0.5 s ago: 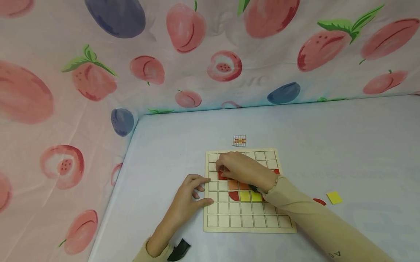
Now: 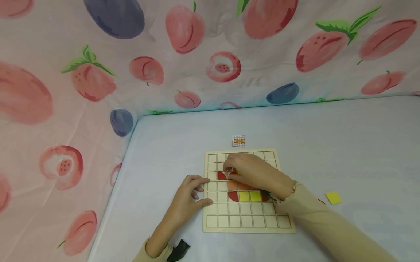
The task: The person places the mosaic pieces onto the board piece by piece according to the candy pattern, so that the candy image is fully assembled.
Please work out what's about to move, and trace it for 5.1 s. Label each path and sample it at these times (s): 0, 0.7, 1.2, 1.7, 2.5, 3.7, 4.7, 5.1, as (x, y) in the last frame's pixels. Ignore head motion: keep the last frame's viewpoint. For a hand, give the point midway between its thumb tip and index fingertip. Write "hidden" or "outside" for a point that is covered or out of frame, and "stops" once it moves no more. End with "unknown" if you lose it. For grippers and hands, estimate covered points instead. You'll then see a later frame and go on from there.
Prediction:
yellow square mosaic piece: (333, 198) (333, 198) (333, 198) (333, 198) (333, 198) (332, 197) (284, 184) (267, 184)
right hand: (228, 176) (254, 182) (280, 187) (300, 194) (323, 202) (329, 200) (282, 188) (263, 188)

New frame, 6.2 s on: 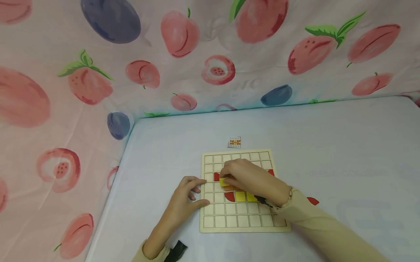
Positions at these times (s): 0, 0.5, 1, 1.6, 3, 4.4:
right hand: (223, 183) (220, 185) (219, 185) (219, 185) (280, 186) (305, 204)

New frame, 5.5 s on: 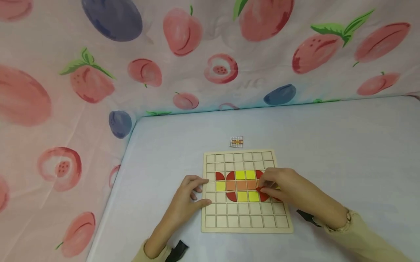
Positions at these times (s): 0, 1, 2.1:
red quarter-circle mosaic piece: (261, 189) (225, 196) (220, 197)
right hand: (261, 192) (225, 195) (223, 197)

